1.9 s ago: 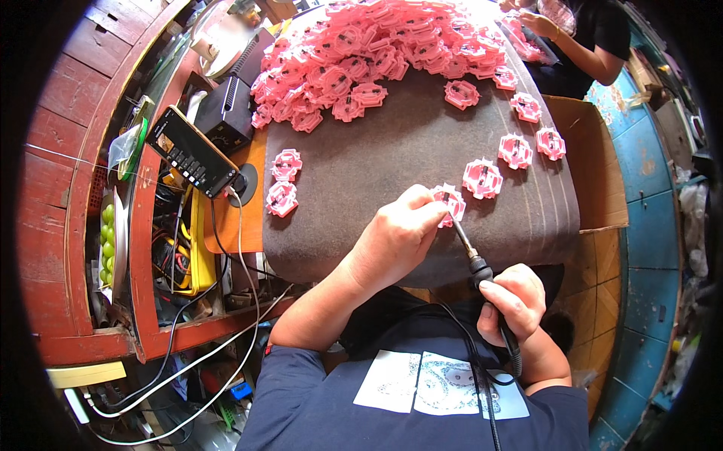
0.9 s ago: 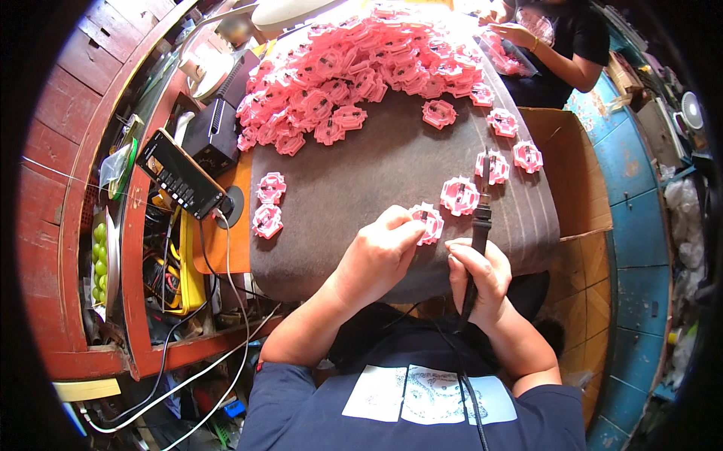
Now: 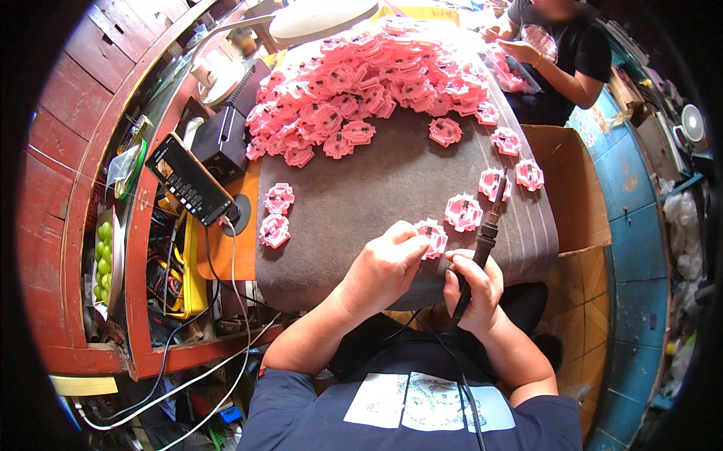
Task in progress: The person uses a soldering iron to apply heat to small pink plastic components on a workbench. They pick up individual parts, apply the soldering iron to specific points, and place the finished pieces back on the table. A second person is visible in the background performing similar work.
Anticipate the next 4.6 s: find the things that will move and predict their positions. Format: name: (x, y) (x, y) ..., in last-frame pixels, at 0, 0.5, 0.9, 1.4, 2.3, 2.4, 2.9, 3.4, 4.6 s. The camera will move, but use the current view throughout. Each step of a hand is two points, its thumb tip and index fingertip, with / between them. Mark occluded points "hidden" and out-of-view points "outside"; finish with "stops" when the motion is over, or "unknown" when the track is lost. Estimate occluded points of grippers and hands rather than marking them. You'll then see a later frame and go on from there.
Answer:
black soldering iron: (485, 244) (486, 242) (458, 221) (495, 192) (448, 198) (457, 196) (465, 222) (472, 218) (487, 245)
pink plastic component: (429, 239) (429, 239) (426, 237) (472, 209) (490, 205) stops
pink plastic component: (275, 231) (275, 231) (275, 231) (354, 229) (408, 223) (415, 227) (427, 241) stops
pink plastic component: (279, 198) (279, 198) (279, 198) (279, 198) (370, 235) (379, 234) stops
pink plastic component: (463, 212) (463, 212) (463, 212) (501, 191) (517, 191) stops
left hand: (420, 254)/(429, 244) (422, 255)/(432, 243) (379, 243)/(373, 227) (366, 240)/(363, 226) (378, 253)/(380, 229) (377, 257)/(387, 233) (427, 277)/(437, 259) (432, 262)/(440, 248) (429, 262)/(432, 249)
right hand: (447, 275)/(453, 260) (448, 276)/(455, 258) (429, 261)/(427, 237) (478, 228)/(471, 202) (439, 247)/(419, 212) (445, 247)/(427, 210) (444, 271)/(437, 242) (445, 264)/(446, 235) (451, 282)/(461, 263)

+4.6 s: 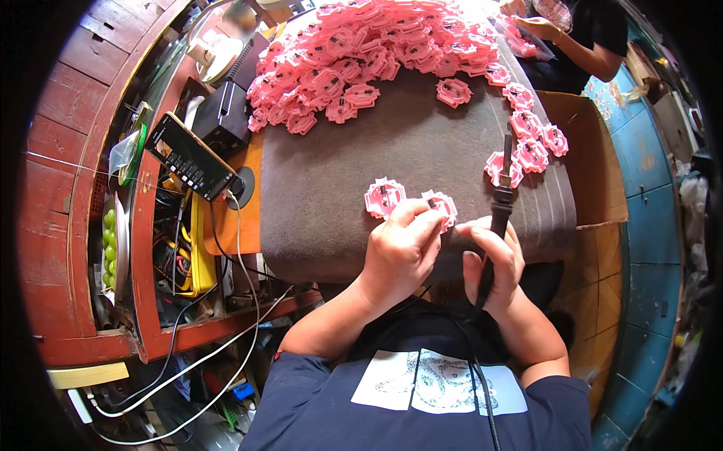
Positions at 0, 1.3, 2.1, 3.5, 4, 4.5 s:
black soldering iron: (500, 212) (482, 273) (479, 275) (487, 267) (489, 267) (504, 251)
right hand: (461, 251)/(473, 231) (478, 308)/(476, 291) (477, 306)/(472, 292) (482, 301)/(479, 285) (483, 302)/(481, 284) (489, 286)/(493, 269)

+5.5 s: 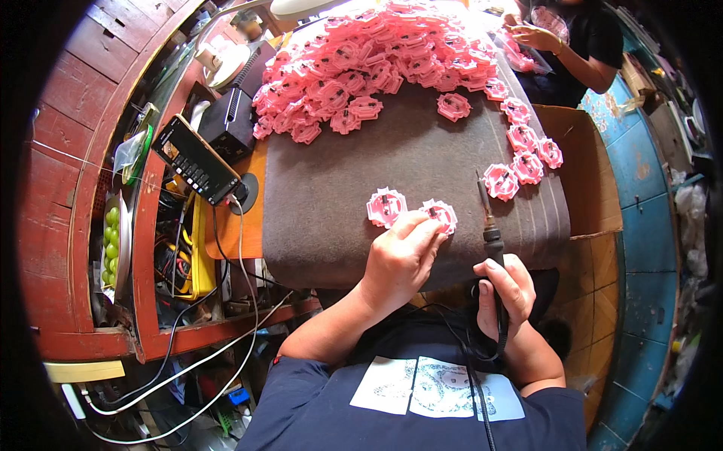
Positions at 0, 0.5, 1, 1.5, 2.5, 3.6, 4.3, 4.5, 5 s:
black soldering iron: (494, 246) (453, 196) (454, 205) (456, 201) (451, 220) (474, 280) (471, 280) (471, 281) (483, 271)
pink plastic component: (437, 219) (442, 210) (471, 197) stops
pink plastic component: (386, 207) (405, 213) (428, 220) stops
left hand: (438, 237)/(439, 224) (400, 238)/(401, 216) (423, 247)/(426, 223) (431, 244)/(435, 225) (424, 242)/(431, 227) (421, 240)/(426, 231) stops
right hand: (480, 279)/(481, 263) (444, 239)/(436, 208) (443, 247)/(432, 220) (442, 240)/(440, 217) (431, 258)/(431, 236) (480, 310)/(483, 287) (479, 305)/(477, 288) (480, 306)/(477, 289) (488, 303)/(493, 280)

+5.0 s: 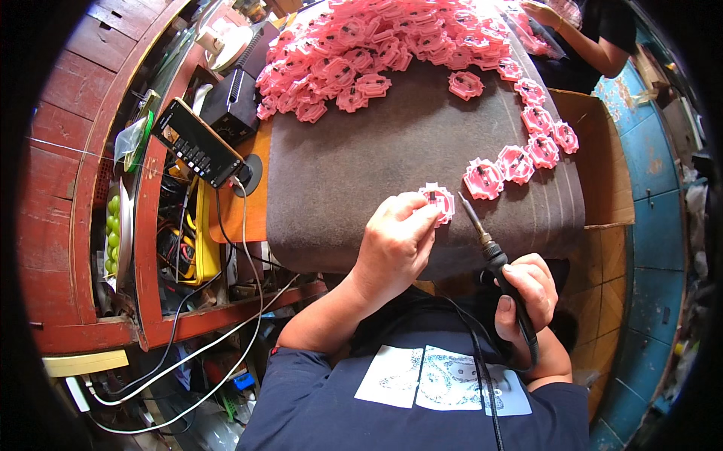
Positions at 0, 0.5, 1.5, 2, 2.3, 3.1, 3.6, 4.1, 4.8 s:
black soldering iron: (495, 258) (498, 256) (582, 256) (589, 312) (556, 302) (556, 297) (557, 296) (557, 295) (571, 297)
pink plastic component: (515, 165) (515, 165) (515, 165) (515, 165) (515, 165) (515, 165) (581, 159) hidden hidden
pink plastic component: (483, 178) (483, 178) (483, 178) (483, 178) (483, 178) (483, 178) (565, 155) hidden hidden
pink plastic component: (436, 203) (436, 204) (435, 205) (435, 205) (432, 205) (440, 192) (534, 155) hidden hidden
pink plastic component: (542, 151) (542, 151) (542, 151) (542, 151) (542, 151) (542, 151) (590, 175) hidden hidden
left hand: (430, 225)/(436, 212) (429, 226)/(438, 212) (430, 228)/(436, 211) (428, 224)/(436, 212) (424, 224)/(432, 211) (449, 221)/(439, 193) (538, 184)/(537, 152) (553, 131)/(541, 97) (532, 169)/(533, 145)
right hand: (499, 292)/(505, 268) (497, 291)/(506, 267) (563, 296)/(582, 270) (581, 303)/(589, 296) (540, 298)/(559, 289) (537, 293)/(556, 286) (534, 293)/(553, 285) (534, 294)/(552, 285) (550, 292)/(566, 287)

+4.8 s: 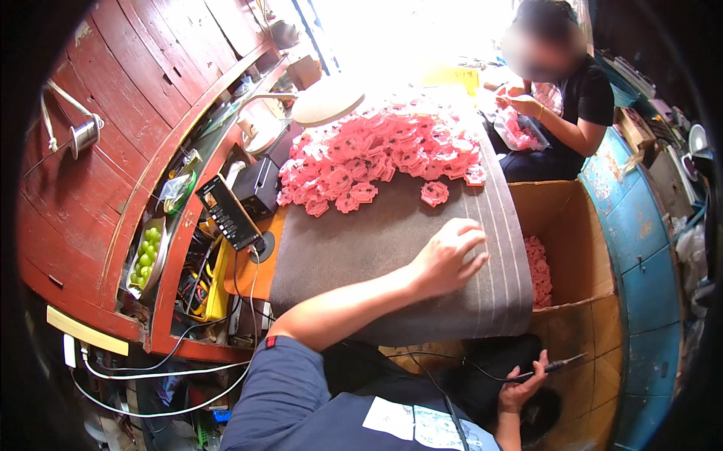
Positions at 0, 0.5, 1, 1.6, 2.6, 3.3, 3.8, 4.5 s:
black soldering iron: (540, 370) (491, 288) (405, 242) (410, 244) (391, 233) (377, 241) (391, 243) (419, 247)
bunch of pink plastic components: hidden (423, 135) (423, 135) (418, 137) (380, 193) (364, 239) (391, 225) (391, 225)
left hand: (485, 259)/(485, 239) (463, 327)/(477, 317) (397, 278)/(405, 276) (401, 282)/(410, 280) (388, 275)/(395, 269) (382, 283)/(387, 273) (391, 282)/(401, 283) (357, 267)/(362, 250)
right hand: (519, 367)/(535, 361) (462, 329)/(459, 296) (459, 146)/(469, 122) (402, 130)/(408, 107) (390, 202)/(388, 175) (383, 255)/(364, 221) (411, 275)/(400, 245) (377, 296)/(392, 265)

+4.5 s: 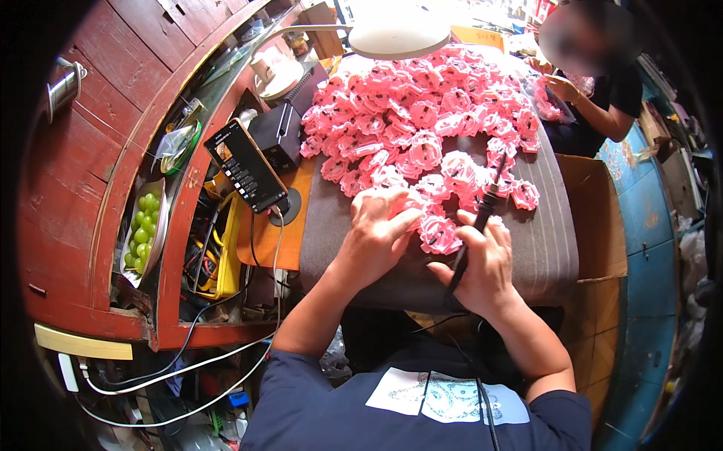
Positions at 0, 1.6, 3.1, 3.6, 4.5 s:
black soldering iron: (485, 212) (483, 217) (546, 226) (541, 176) (559, 216)
pink plastic component: (404, 205) (352, 227) stops
pink plastic component: (524, 195) (524, 195) (524, 195) (524, 195) (526, 236)
left hand: (409, 230)/(418, 211) (404, 266)/(408, 246) (473, 245)/(480, 223) (481, 218)/(479, 212) (495, 231)/(502, 224)
right hand: (433, 263)/(457, 230) (467, 252)/(457, 236) (522, 251)/(523, 232) (524, 202)/(529, 182) (522, 247)/(541, 218)

